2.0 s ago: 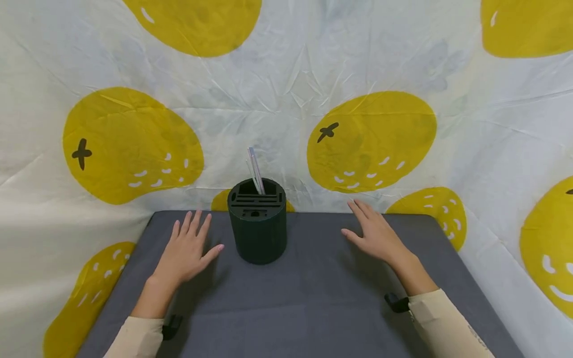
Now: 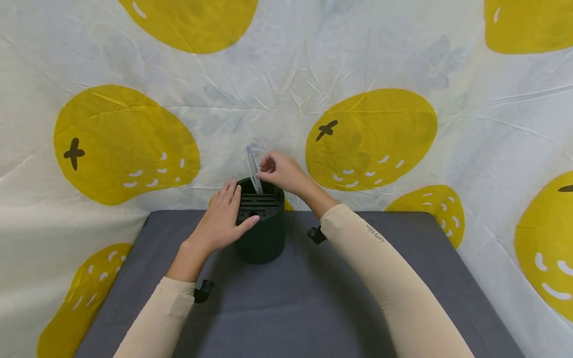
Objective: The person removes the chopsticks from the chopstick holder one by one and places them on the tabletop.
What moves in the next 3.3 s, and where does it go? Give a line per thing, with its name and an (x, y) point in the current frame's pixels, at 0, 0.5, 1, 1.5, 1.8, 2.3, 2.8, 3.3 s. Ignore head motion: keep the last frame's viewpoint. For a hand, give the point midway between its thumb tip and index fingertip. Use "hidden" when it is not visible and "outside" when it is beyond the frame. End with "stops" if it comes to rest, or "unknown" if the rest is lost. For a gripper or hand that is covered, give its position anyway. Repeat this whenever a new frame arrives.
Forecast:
pale green straw-like chopstick: (255, 172) (255, 172) (254, 174) (254, 174) (255, 175) (265, 173) (276, 159) (302, 140)
right hand: (263, 171) (258, 173) (256, 177) (259, 177) (260, 176) (268, 167) (283, 146) (315, 126)

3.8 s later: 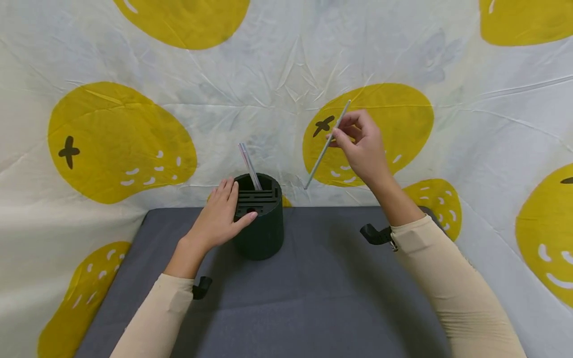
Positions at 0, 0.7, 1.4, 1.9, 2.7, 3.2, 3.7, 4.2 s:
pale green straw-like chopstick: (328, 144) (333, 195) (324, 230) (320, 242) (319, 254) stops
right hand: (341, 129) (342, 173) (328, 206) (324, 217) (320, 232) (321, 234) (321, 217) (309, 189)

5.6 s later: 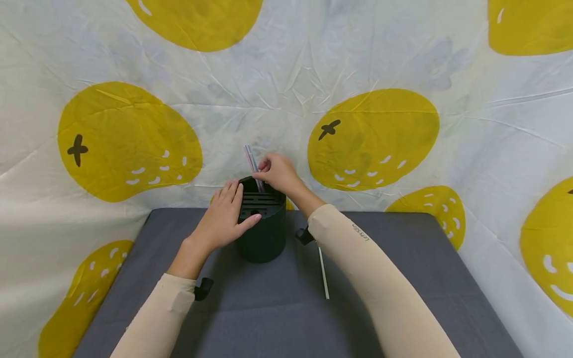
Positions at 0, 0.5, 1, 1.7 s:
pale green straw-like chopstick: (256, 170) (257, 172) (260, 171) (275, 156)
right hand: (262, 173) (261, 174) (263, 172) (282, 143)

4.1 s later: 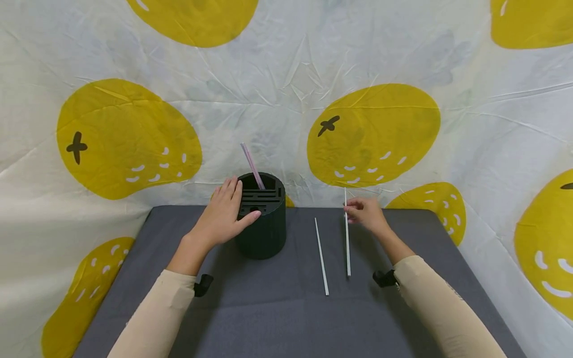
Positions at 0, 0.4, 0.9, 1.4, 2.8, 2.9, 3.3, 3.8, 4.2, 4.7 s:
pale green straw-like chopstick: (347, 232) (346, 244) (341, 255) (339, 257) stops
right hand: (350, 208) (349, 222) (342, 232) (340, 235) (335, 210) (331, 204) (306, 184) (274, 170) (261, 169) (260, 170)

